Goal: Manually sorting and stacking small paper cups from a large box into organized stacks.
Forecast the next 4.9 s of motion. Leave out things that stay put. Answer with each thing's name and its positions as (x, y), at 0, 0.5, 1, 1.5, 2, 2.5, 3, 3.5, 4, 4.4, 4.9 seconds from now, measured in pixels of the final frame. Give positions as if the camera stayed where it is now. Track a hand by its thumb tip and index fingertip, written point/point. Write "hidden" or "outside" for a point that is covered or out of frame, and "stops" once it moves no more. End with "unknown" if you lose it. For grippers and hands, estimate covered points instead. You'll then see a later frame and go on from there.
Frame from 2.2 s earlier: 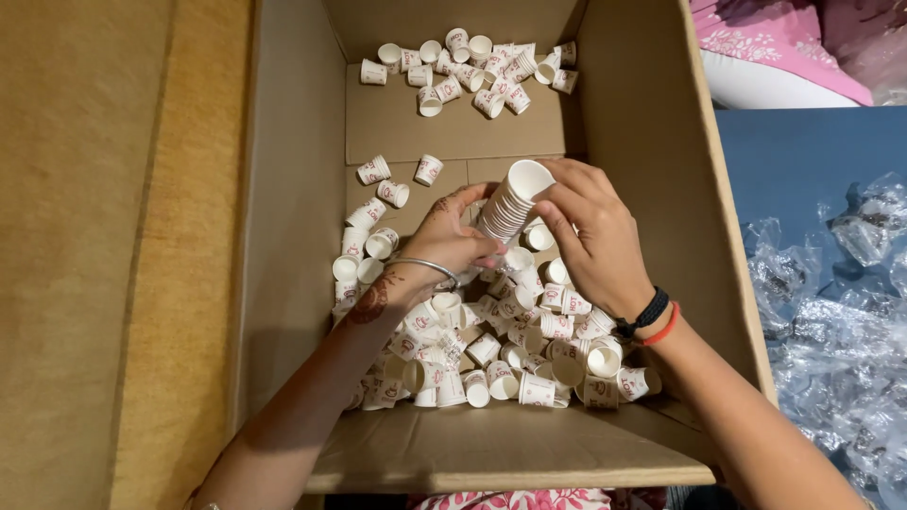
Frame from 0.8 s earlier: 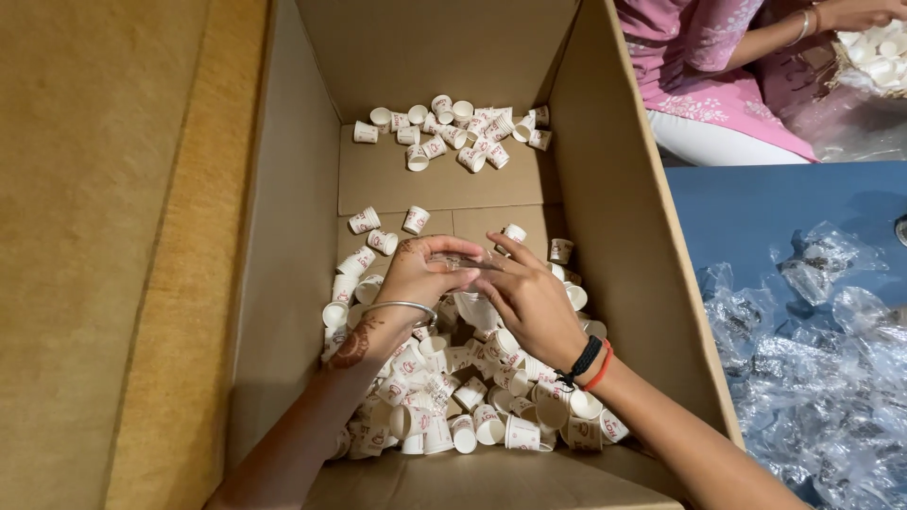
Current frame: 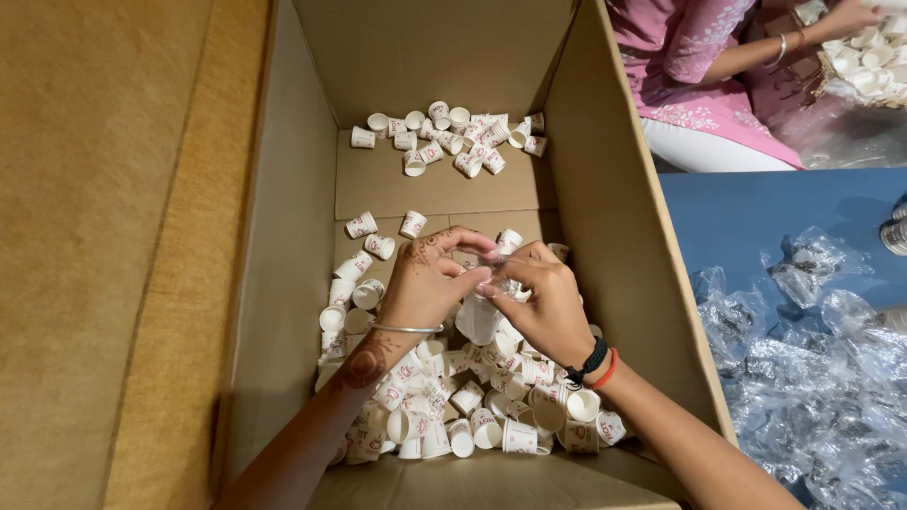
stack of paper cups in a clear sleeve: (478, 312) (478, 317) (464, 336) (471, 333) (501, 351) (504, 347) (467, 261) (482, 238) outside (892, 230) (871, 242)
left hand: (486, 273)/(493, 250) (504, 299)/(493, 232) (516, 293)/(501, 237) (507, 267)/(479, 260) (516, 295)/(502, 292) (518, 291)/(497, 290) (422, 217)/(426, 207) (428, 210)/(446, 230) (402, 201)/(422, 206) (389, 200)/(408, 204) (402, 198)/(421, 203)
right hand: (484, 293)/(495, 280) (511, 268)/(510, 262) (526, 276)/(511, 271) (515, 266)/(515, 250) (516, 261)/(513, 239) (516, 255)/(501, 223) (511, 277)/(506, 214) (503, 276)/(522, 213) outside (842, 240)/outside (607, 160)/(710, 111)

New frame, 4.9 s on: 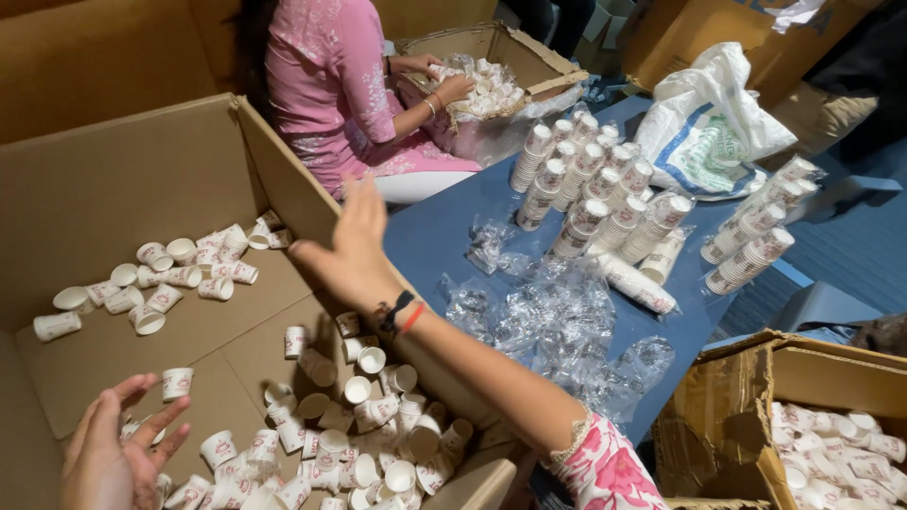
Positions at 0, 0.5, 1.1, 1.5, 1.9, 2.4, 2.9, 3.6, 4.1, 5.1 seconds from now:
left hand: (104, 396)/(139, 384) (93, 409)/(125, 392) (92, 412)/(129, 396) (90, 415)/(129, 399) (92, 414)/(132, 398) (95, 412)/(133, 397) (96, 411)/(135, 395) (94, 413)/(133, 398) (87, 414)/(127, 397) (111, 401)/(147, 386)
right hand: (304, 248)/(357, 178) (347, 414)/(331, 404) (370, 438)/(371, 434) (382, 443)/(377, 434) (379, 387)/(378, 386) (384, 346)/(380, 342) (382, 344)/(377, 343) (376, 359)/(369, 358) (325, 330)/(318, 328) (324, 345)/(313, 317)

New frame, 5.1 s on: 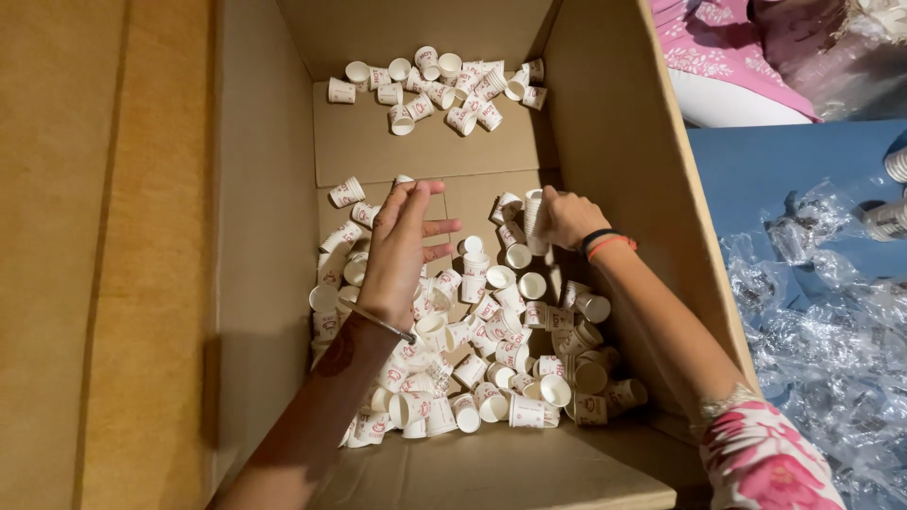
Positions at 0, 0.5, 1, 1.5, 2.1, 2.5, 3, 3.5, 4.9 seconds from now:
unwrapped stack of white paper cups: (537, 222) (457, 242) (428, 241) (354, 198) (319, 176) (336, 193) (347, 201) (361, 212) (369, 203)
left hand: (420, 191)/(439, 192) (479, 221)/(461, 178) (446, 211)/(432, 183) (344, 150)/(338, 139) (291, 128)/(285, 116) (309, 149)/(303, 136) (326, 155)/(321, 143) (345, 164)/(339, 154) (355, 156)/(350, 140)
right hand: (543, 235)/(548, 202) (478, 265)/(458, 212) (524, 255)/(518, 225) (521, 259)/(519, 236) (560, 264)/(563, 237) (573, 275)/(574, 246) (567, 282)/(571, 249) (568, 290)/(572, 258) (453, 403)/(417, 379)

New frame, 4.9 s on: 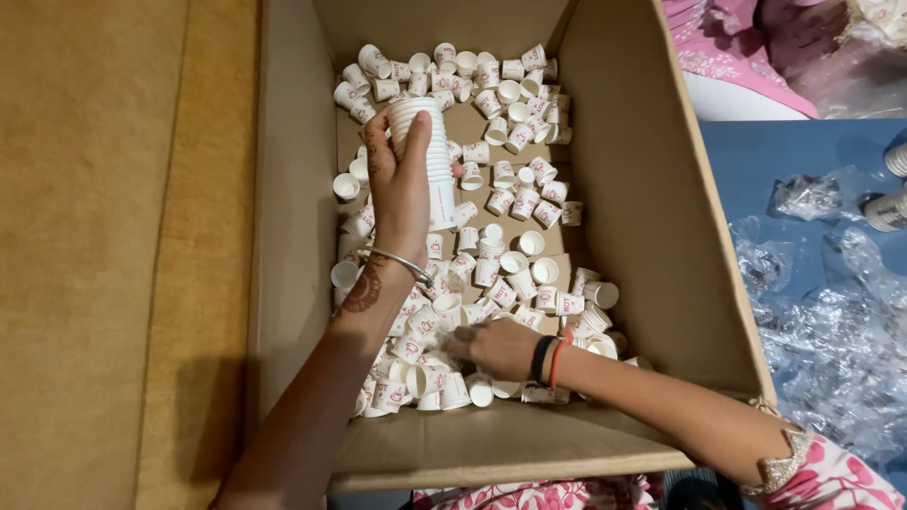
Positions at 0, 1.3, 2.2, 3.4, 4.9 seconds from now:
unwrapped stack of white paper cups: (427, 163) (487, 228) (495, 222) (486, 250) hidden
left hand: (420, 118)/(411, 108) (519, 223)/(509, 177) (518, 233)/(508, 179) (514, 261)/(492, 231) (490, 326)/(480, 298)
right hand: (483, 370)/(449, 347) (590, 165)/(585, 179) (555, 193)/(556, 210) (529, 249)/(519, 244) (588, 305)/(545, 288)

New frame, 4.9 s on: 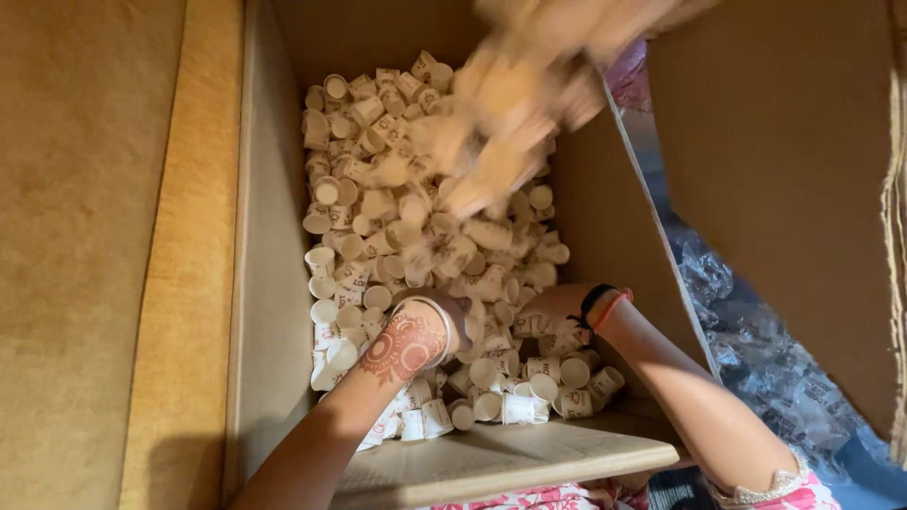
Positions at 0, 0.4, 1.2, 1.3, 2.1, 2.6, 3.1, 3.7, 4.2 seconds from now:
left hand: (465, 349)/(456, 322) (461, 346)/(457, 319) (461, 345)/(458, 319) (461, 346)/(460, 319) (464, 352)/(463, 315) (466, 352)/(454, 324) (458, 357)/(456, 314) (463, 351)/(450, 315) (469, 346)/(435, 317)
right hand: (559, 325)/(519, 311) (524, 312)/(526, 306) (549, 321)/(518, 311) (563, 327)/(516, 312) (590, 323)/(554, 288) (599, 293)/(590, 280) (551, 216)/(574, 165) (546, 222)/(563, 198) (553, 288)/(544, 242)

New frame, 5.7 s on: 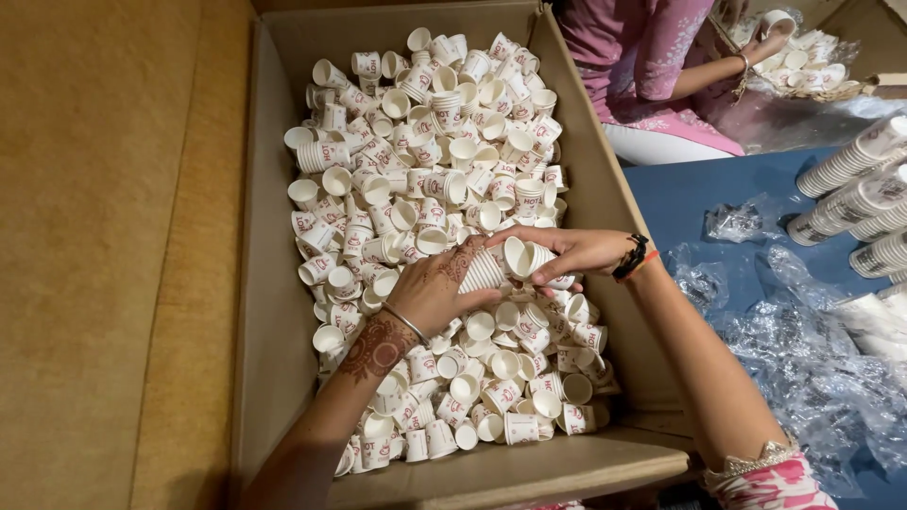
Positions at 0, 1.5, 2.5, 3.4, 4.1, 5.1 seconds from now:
unwrapped stack of white paper cups: (478, 273) (471, 269) (462, 265) (461, 267) (453, 282) (432, 285)
crumpled clear plastic sleeve: (740, 221) (740, 221) (740, 221) (717, 241) (585, 189) (503, 262)
left hand: (495, 299)/(475, 236) (482, 290)/(465, 232) (474, 277)/(473, 227) (476, 285)/(481, 219) (483, 268)/(466, 207) (457, 250)/(467, 248)
right hand: (530, 288)/(488, 244) (500, 224)/(485, 222) (549, 218)/(554, 205) (715, 215)/(730, 198) (611, 193)/(616, 156) (511, 246)/(505, 249)

